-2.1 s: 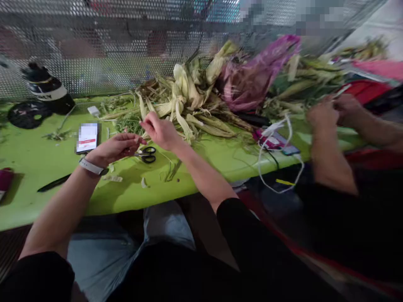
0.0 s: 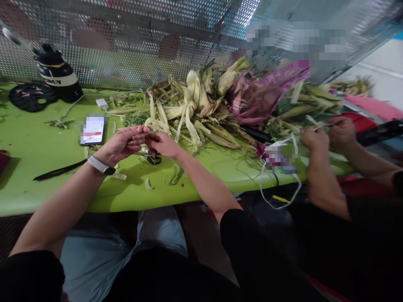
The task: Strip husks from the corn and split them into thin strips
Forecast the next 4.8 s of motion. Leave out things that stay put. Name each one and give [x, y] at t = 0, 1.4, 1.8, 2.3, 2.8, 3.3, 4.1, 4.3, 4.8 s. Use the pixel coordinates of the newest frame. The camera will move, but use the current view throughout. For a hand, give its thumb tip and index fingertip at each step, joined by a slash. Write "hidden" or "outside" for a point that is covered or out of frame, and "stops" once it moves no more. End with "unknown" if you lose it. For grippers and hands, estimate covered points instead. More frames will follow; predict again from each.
pale corn husk strip: [145, 143] [151, 138] [164, 148] [154, 136] [149, 128] [145, 134] [149, 141] [163, 150] [150, 125]
left hand: [144, 129]/[144, 133] [146, 145]/[148, 150] [162, 159]/[165, 162] [148, 133]/[149, 135] [144, 132]/[146, 135] [143, 132]/[145, 136] [154, 150]/[151, 150] [160, 159]/[163, 160] [146, 130]/[148, 132]
right hand: [142, 141]/[141, 142] [150, 135]/[159, 141] [155, 122]/[153, 108] [146, 140]/[143, 127] [144, 143]/[145, 148] [144, 145]/[145, 148] [145, 140]/[149, 149] [150, 131]/[145, 121] [154, 138]/[146, 132]

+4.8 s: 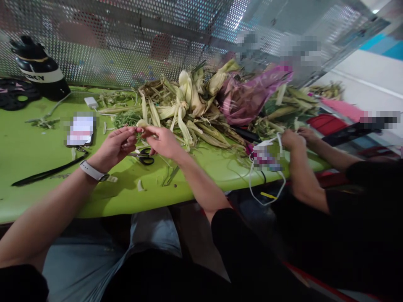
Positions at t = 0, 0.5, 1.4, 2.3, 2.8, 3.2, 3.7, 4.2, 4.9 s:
pale corn husk strip: [142, 126] [144, 124] [139, 124] [140, 128] [144, 136] [147, 138] [148, 146] [145, 150] [150, 151]
left hand: [137, 131]/[139, 133] [139, 132]/[139, 135] [137, 128]/[138, 133] [140, 129]/[138, 128] [152, 141]/[147, 139] [148, 142]/[144, 142] [146, 150]/[143, 148] [148, 149]/[146, 148] [153, 160]/[151, 159]
right hand: [146, 139]/[137, 133] [133, 134]/[132, 133] [138, 126]/[145, 131] [140, 130]/[142, 134] [144, 130]/[147, 133] [149, 128]/[150, 131] [146, 134]/[147, 137] [146, 124]/[147, 130] [149, 133]/[150, 137]

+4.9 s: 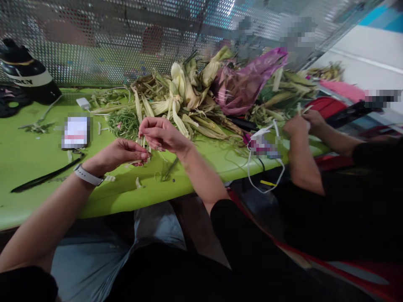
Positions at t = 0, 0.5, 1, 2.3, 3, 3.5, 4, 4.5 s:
pale corn husk strip: [144, 148] [142, 149] [134, 145] [135, 149] [136, 149] [139, 148] [141, 153] [143, 155]
left hand: [148, 157]/[147, 156] [145, 144]/[141, 146] [138, 140]/[135, 140] [139, 141]/[138, 140] [139, 142]/[135, 132] [133, 138]/[138, 137] [145, 151]/[141, 146] [143, 156]/[142, 149]
right hand: [140, 131]/[143, 134] [141, 114]/[149, 130] [134, 124]/[149, 135] [139, 151]/[149, 148] [142, 147]/[150, 146] [141, 148]/[149, 147] [140, 145]/[147, 147] [139, 143]/[149, 145]

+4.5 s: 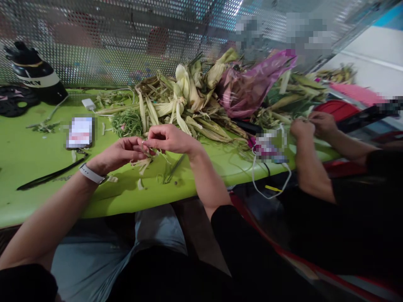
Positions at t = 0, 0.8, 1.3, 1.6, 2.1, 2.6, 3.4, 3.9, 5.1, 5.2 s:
pale corn husk strip: [146, 157] [143, 160] [143, 162] [146, 159] [142, 156] [142, 156] [137, 148] [135, 144] [127, 143] [130, 146]
left hand: [146, 157]/[146, 150] [147, 156]/[147, 149] [148, 154]/[149, 150] [148, 152]/[148, 149] [142, 146]/[144, 145] [142, 152]/[144, 143] [141, 144]/[135, 138] [141, 146]/[137, 136] [125, 124]/[121, 125] [127, 123]/[125, 128]
right hand: [142, 145]/[152, 147] [143, 149]/[152, 150] [144, 148]/[149, 151] [142, 145]/[152, 145] [142, 148]/[152, 146] [149, 159]/[151, 145] [147, 151]/[146, 147] [146, 143]/[144, 143] [142, 130]/[146, 134] [139, 136]/[143, 139]

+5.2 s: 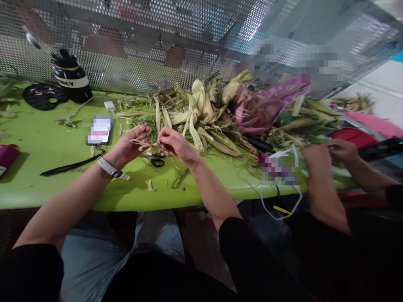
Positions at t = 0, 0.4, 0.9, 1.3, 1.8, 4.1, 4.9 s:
left hand: [148, 125]/[147, 129] [149, 124]/[147, 130] [148, 126]/[146, 129] [150, 127]/[148, 130] [151, 130]/[148, 135] [154, 132]/[148, 158] [144, 134]/[137, 141]
right hand: [158, 138]/[161, 141] [154, 144]/[154, 141] [156, 145]/[163, 146] [154, 140]/[157, 146] [152, 146]/[160, 149] [150, 150]/[151, 156] [153, 140]/[159, 145]

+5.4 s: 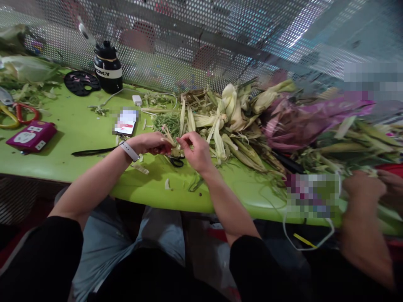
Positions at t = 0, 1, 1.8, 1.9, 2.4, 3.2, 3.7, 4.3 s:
pale corn husk strip: [172, 142] [172, 142] [178, 144] [178, 144] [178, 141] [179, 143] [178, 135] [181, 132]
left hand: [175, 148]/[168, 156] [174, 143]/[175, 139] [179, 144]/[187, 141] [179, 145]/[187, 142] [179, 142]/[179, 143] [180, 139]/[175, 142] [185, 132]/[178, 132] [180, 133]/[176, 131]
right hand: [177, 140]/[182, 145] [179, 135]/[183, 140] [181, 128]/[186, 138] [181, 129]/[188, 139] [180, 130]/[185, 136] [185, 141]/[184, 143] [185, 137]/[184, 140] [188, 134]/[187, 135]

